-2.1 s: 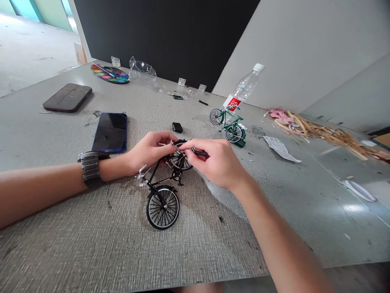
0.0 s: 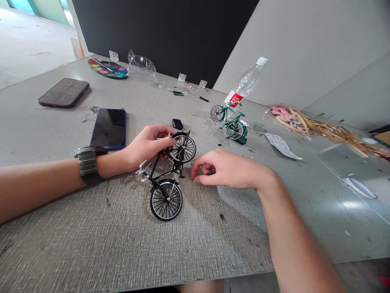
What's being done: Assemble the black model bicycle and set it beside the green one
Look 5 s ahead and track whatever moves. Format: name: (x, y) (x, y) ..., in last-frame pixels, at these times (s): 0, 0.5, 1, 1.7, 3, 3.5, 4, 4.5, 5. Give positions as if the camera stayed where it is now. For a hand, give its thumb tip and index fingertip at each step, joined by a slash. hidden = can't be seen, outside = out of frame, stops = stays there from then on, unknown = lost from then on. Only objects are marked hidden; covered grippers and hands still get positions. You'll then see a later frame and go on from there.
small black screwdriver: (211, 172) (210, 172) (208, 171) (206, 169) (216, 155) (210, 154) (204, 156) stops
right hand: (200, 181)/(195, 183) (198, 180)/(194, 180) (197, 179)/(192, 177) (196, 175)/(192, 179) (197, 154)/(195, 157) (194, 152)/(191, 154) stops

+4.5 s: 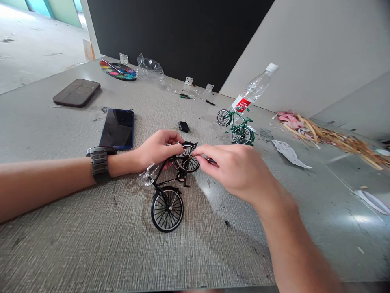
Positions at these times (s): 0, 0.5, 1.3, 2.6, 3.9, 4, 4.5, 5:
black model bicycle: (172, 179) (172, 177) (151, 171) (153, 170) stops
small black screwdriver: (210, 160) (210, 160) (193, 155) (195, 152) (188, 141) (190, 141) stops
left hand: (185, 150)/(186, 151) (184, 148)/(185, 150) (172, 141)/(168, 141) (178, 144)/(170, 145) (174, 144)/(174, 148) stops
right hand: (203, 157)/(195, 158) (202, 156)/(196, 156) (179, 151)/(176, 153) (183, 146)/(184, 154) (194, 134)/(184, 128) (194, 134)/(187, 131) (194, 132)/(193, 134) (191, 133)/(195, 137)

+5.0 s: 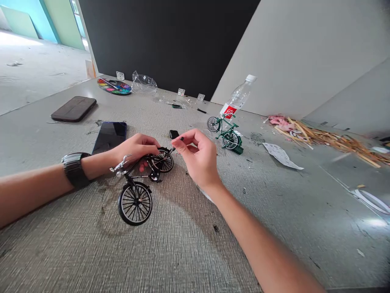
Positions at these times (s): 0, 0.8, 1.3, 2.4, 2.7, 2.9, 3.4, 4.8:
black model bicycle: (144, 177) (144, 176) (152, 171) (156, 164) (149, 166) stops
small black screwdriver: (174, 147) (174, 148) (203, 152) (194, 150) (189, 157) (190, 156) (184, 155) (191, 158)
left hand: (161, 151)/(162, 155) (161, 153)/(161, 155) (162, 146)/(166, 144) (139, 166)/(169, 156) (143, 178)/(168, 174) (138, 182)/(166, 173) (141, 183)/(165, 174) (141, 181)/(162, 171)
right hand: (173, 140)/(178, 143) (172, 144)/(179, 146) (202, 128)/(200, 134) (191, 137)/(186, 144) (189, 153)/(191, 156) (190, 156)/(188, 162) (180, 156)/(173, 153) (188, 157)/(178, 159)

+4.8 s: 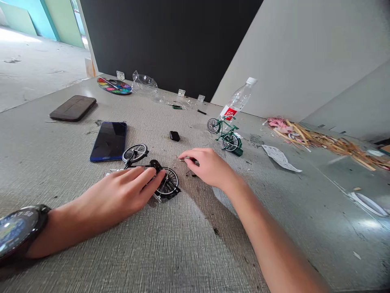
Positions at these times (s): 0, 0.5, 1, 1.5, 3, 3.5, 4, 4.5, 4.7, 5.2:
small black screwdriver: (191, 160) (193, 161) (196, 157) (194, 169) (183, 173) (177, 168) (178, 163) (174, 162) stops
left hand: (141, 183)/(163, 173) (141, 184)/(164, 173) (142, 183)/(163, 172) (148, 181)/(162, 171) (146, 171)/(161, 171) (140, 161)/(156, 166) stops
right hand: (188, 158)/(178, 160) (191, 159)/(178, 159) (191, 155)/(178, 157) (187, 170)/(170, 173) (176, 174)/(165, 178) (169, 167)/(167, 171) (171, 163)/(178, 148) (175, 154)/(172, 153) (174, 155)/(176, 159) (175, 157)/(175, 148)

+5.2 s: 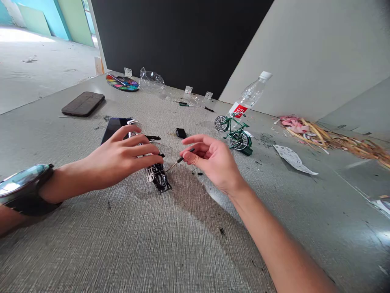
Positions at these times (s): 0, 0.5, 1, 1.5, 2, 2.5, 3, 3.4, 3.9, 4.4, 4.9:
right hand: (181, 153)/(182, 145) (183, 158)/(184, 155) (182, 156)/(185, 158) (181, 155)/(183, 151) (179, 157)/(181, 157) (177, 154)/(178, 152) (177, 151)/(175, 144) (178, 152)/(174, 145) (177, 154)/(178, 153) (177, 162)/(182, 162) (177, 157)/(181, 166)

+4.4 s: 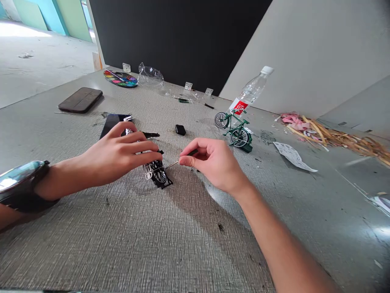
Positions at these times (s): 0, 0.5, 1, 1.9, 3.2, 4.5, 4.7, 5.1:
right hand: (177, 159)/(181, 159) (176, 153)/(180, 162) (182, 143)/(174, 140) (178, 151)/(176, 146) (176, 146)/(186, 150) (178, 149)/(186, 153) (177, 149)/(180, 150) (176, 151)/(180, 154)

